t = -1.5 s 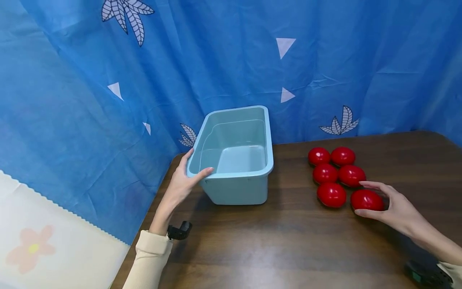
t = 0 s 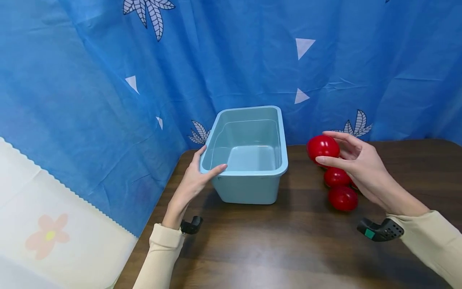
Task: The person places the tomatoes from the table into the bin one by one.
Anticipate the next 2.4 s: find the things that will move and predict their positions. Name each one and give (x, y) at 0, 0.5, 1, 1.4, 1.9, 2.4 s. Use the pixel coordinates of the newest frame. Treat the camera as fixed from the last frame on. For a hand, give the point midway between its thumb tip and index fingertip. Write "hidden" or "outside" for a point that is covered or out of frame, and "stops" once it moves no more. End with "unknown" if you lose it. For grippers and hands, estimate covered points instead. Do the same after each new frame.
red tomato: (323, 149) (271, 122) (250, 111) (248, 115) (249, 119) hidden
right hand: (324, 144) (271, 117) (249, 107) (246, 109) (247, 112) (249, 113)

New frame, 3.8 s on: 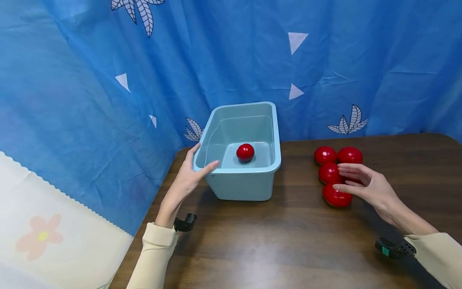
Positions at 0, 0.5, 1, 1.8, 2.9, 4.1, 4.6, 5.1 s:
red tomato: (337, 196) (334, 196) (333, 197) (332, 188) (264, 123) (245, 116) (247, 167) hidden
right hand: (340, 176) (332, 193) (330, 196) (333, 184) (263, 116) (243, 109) (248, 108) (309, 121)

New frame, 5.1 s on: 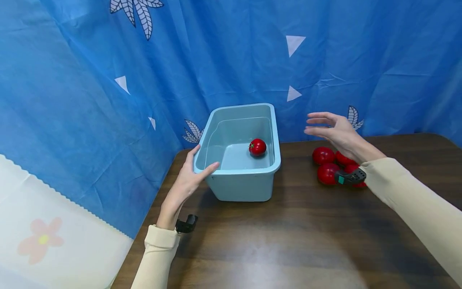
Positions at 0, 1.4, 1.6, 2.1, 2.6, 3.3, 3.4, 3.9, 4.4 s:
red tomato: (355, 175) (359, 175) (360, 171) (345, 153) (289, 120) (242, 104) (241, 104) (240, 138) (250, 167)
right hand: (307, 121) (358, 171) (359, 168) (344, 146) (289, 115) (242, 99) (240, 99) (243, 102) (249, 104)

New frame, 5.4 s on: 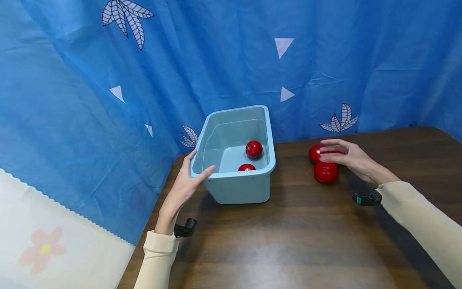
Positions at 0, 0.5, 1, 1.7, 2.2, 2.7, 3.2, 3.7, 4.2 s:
red tomato: (326, 172) (325, 172) (324, 172) (302, 134) (251, 117) (231, 112) (235, 130) (234, 167) (234, 167)
right hand: (324, 150) (321, 168) (322, 166) (301, 126) (251, 108) (230, 104) (234, 111) (240, 109) (282, 110)

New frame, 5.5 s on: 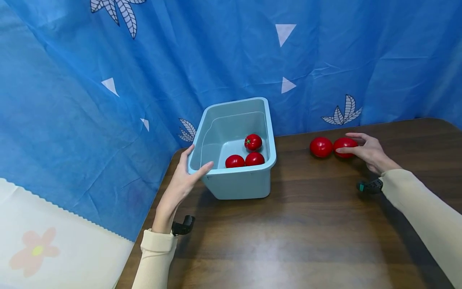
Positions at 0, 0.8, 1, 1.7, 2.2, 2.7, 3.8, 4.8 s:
red tomato: (346, 147) (347, 131) (332, 118) (244, 98) (233, 104) (245, 161) stops
right hand: (348, 140) (347, 121) (330, 109) (247, 91) (235, 97) (235, 97) (327, 124) (321, 137)

